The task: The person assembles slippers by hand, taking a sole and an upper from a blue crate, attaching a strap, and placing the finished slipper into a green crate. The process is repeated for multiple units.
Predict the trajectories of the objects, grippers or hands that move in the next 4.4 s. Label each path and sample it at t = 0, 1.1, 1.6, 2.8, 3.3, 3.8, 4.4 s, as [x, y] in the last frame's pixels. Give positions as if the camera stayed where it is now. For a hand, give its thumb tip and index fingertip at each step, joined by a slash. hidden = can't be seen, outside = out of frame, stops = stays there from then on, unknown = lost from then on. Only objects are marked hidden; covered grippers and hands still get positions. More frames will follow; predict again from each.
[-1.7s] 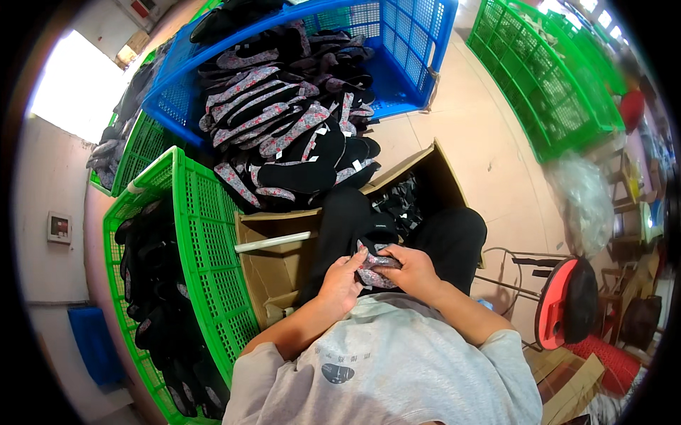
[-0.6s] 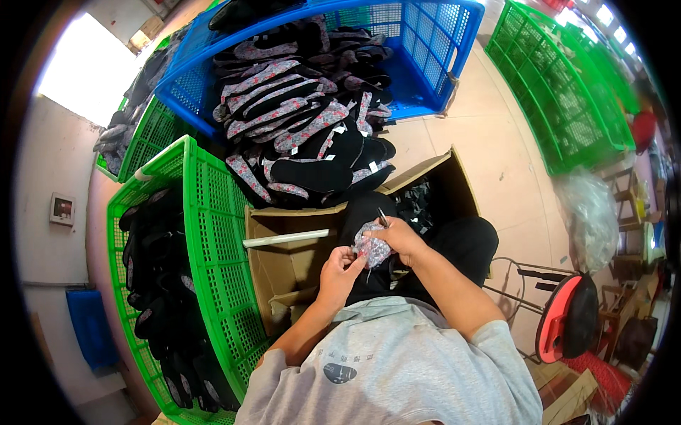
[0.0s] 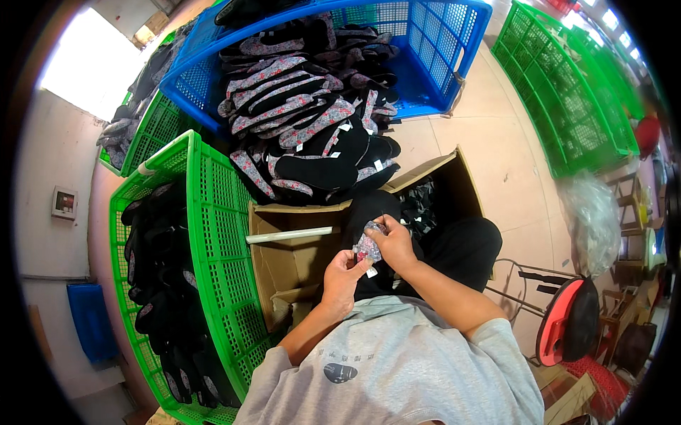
black slipper with floral lining: [369, 253] [357, 256] [368, 253] [363, 250] [364, 242] [369, 260] [373, 266]
small scissors: [381, 227] [383, 260] [408, 247] [382, 246] [407, 246] [407, 254] [387, 243]
left hand: [369, 259]/[361, 257] [336, 253]/[336, 249] [352, 261]/[350, 250] [342, 217]/[338, 213] [324, 226]/[319, 212] [336, 221]/[336, 197] [339, 226]/[340, 210]
right hand: [367, 232]/[373, 229] [383, 257]/[377, 243] [391, 253]/[397, 233] [383, 252]/[375, 238] [394, 253]/[390, 242] [392, 266]/[389, 254] [372, 251]/[378, 236]

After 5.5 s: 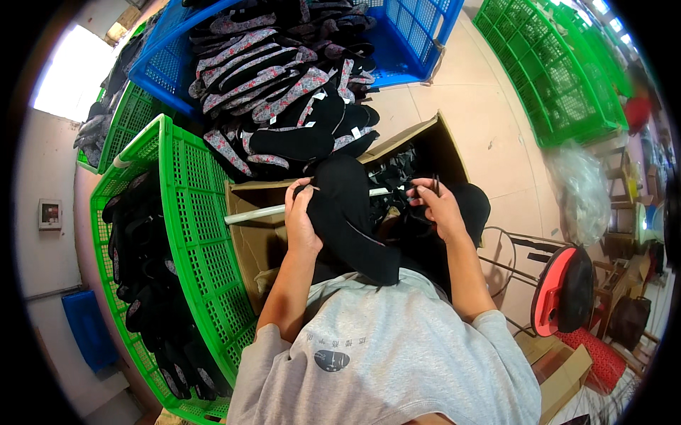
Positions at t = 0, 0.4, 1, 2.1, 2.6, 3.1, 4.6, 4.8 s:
black slipper with floral lining: [351, 238] [352, 226] [358, 229] [371, 224] [381, 226] [385, 230] [378, 226] [371, 221]
small scissors: [434, 188] [380, 205] [383, 206] [400, 197] hidden hidden [411, 179] [414, 192]
left hand: [310, 188]/[309, 180] [315, 172]/[318, 181] [325, 172]/[330, 191] [339, 182]/[351, 183] [372, 177]/[368, 191] [360, 175]/[373, 192] [346, 168]/[363, 181] [331, 171]/[349, 183]
right hand: [420, 190]/[415, 183] [369, 207]/[362, 197] [367, 207]/[363, 209] [388, 199]/[383, 199] [384, 166]/[387, 178] [388, 168]/[383, 181] [396, 172]/[390, 182] [401, 187]/[395, 197]

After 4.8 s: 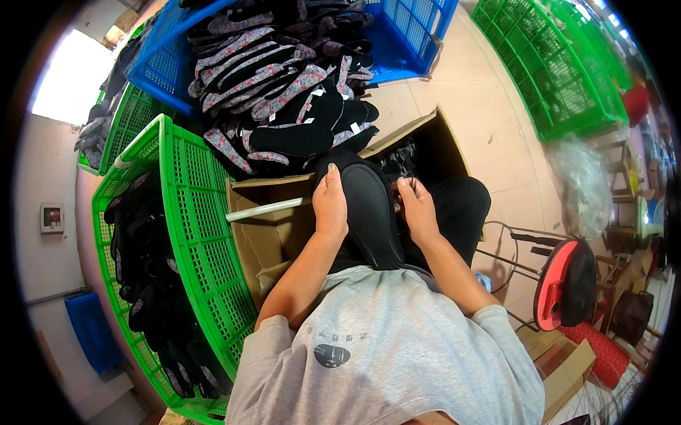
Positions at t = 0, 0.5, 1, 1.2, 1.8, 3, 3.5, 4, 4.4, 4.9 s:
black slipper with floral lining: [370, 216] [377, 213] [378, 213] [376, 209] [386, 195] [359, 195] [373, 202] [369, 200] [359, 198] [342, 193]
small scissors: [413, 186] hidden hidden hidden [419, 195] [390, 195] [398, 196] [399, 195] [397, 200] [391, 204]
left hand: [330, 166]/[348, 178] [351, 182]/[357, 193] [350, 179]/[363, 187] [342, 173]/[355, 176] [369, 182]/[367, 174] [341, 189]/[366, 187] [362, 204]/[370, 195] [342, 201]/[376, 192] [330, 194]/[372, 187] [320, 172]/[330, 172]
right hand: [400, 181]/[394, 191] [391, 196]/[395, 203] [393, 194]/[390, 198] [401, 194]/[388, 197] [397, 200]/[395, 184] [378, 203]/[383, 185] [379, 205]/[384, 197] [381, 204]/[388, 199] [385, 212]/[385, 200] [381, 210]/[375, 203]

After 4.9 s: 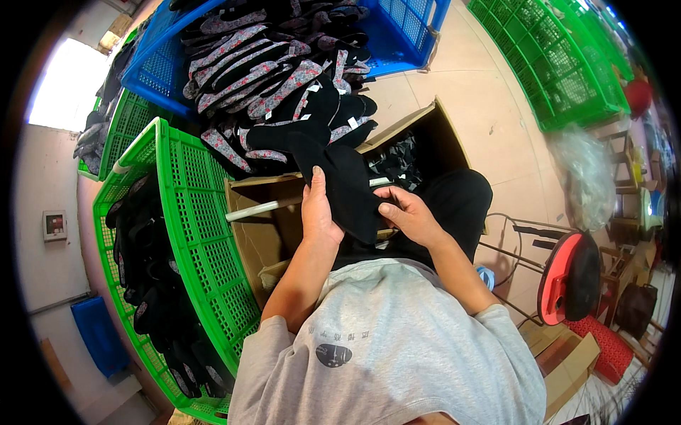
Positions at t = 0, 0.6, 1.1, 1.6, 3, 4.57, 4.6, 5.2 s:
black slipper with floral lining: [340, 189] [338, 189] [311, 178] [357, 203] [350, 214] [362, 201] [362, 200] [295, 211]
small scissors: [389, 200] [384, 198] hidden hidden [391, 202] hidden hidden [411, 210]
left hand: [317, 169]/[328, 168] [317, 169]/[323, 167] [315, 215]/[310, 161] [381, 250]/[336, 183] [365, 223]/[330, 190] [320, 183]/[316, 168] [322, 184]/[318, 168] [259, 223]/[261, 213]
right hand: [380, 206]/[373, 198] [367, 200]/[368, 199] [380, 199]/[367, 209] [381, 201]/[373, 203] [376, 214]/[383, 214] [407, 184]/[395, 190] [408, 187]/[397, 192] [417, 193]/[408, 201]

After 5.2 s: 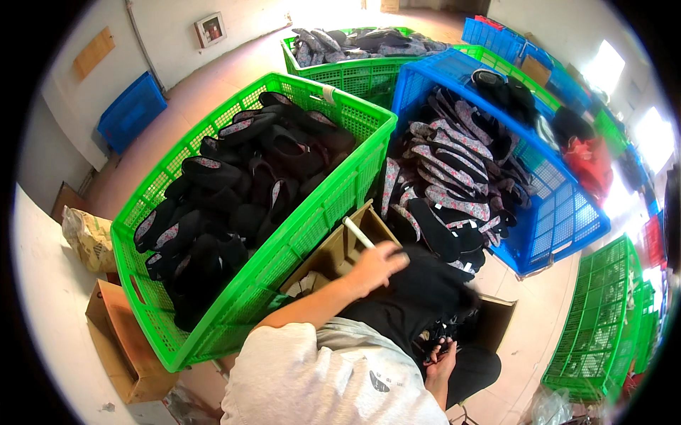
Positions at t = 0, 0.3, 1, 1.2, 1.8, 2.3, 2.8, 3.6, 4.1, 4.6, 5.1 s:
black slipper with floral lining: [431, 278] [344, 129] [324, 140] [324, 140] [328, 154] [338, 151] [338, 151] [338, 151] [338, 151] hidden hidden
inside-out floral slipper with black sole: [432, 228] [432, 228] [432, 228] [432, 228] [432, 228] [432, 228] [432, 228] [445, 234] [407, 318] [400, 321] [397, 319]
left hand: [405, 258]/[403, 253] [307, 148]/[297, 141] [311, 183]/[311, 184] [303, 175]/[300, 163] [315, 142]/[307, 134] [320, 166]/[314, 153] [425, 243]/[425, 238] [425, 258]/[425, 242] [376, 320]/[385, 322] [394, 311]/[398, 312] [401, 303]/[403, 300]
right hand: [457, 342]/[447, 341] [451, 341]/[446, 339] [442, 338]/[440, 335] [440, 339]/[440, 336] [441, 341]/[440, 338] [438, 340]/[438, 336] [439, 342]/[438, 334] [448, 345]/[444, 337] [443, 338]/[439, 332] [436, 341]/[436, 332] [437, 341]/[437, 335]

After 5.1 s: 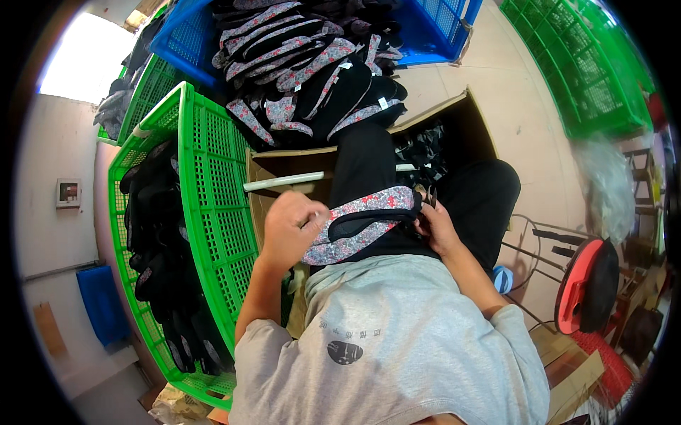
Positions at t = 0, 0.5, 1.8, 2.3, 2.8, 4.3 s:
inside-out floral slipper with black sole: [358, 223] [358, 220] [367, 217] [368, 218] [369, 217] [363, 226]
small scissors: [429, 199] [431, 199] [371, 256] [360, 257] [381, 242] [430, 193]
left hand: [326, 220]/[323, 217] [342, 247]/[340, 240] [337, 239]/[337, 240] [337, 234]/[335, 235] [338, 233]/[337, 236] [385, 183]/[384, 189]
right hand: [419, 202]/[414, 196] [419, 203]/[415, 197] [372, 267]/[373, 247] [363, 271]/[370, 254] [377, 254]/[379, 235] [418, 193]/[412, 199]

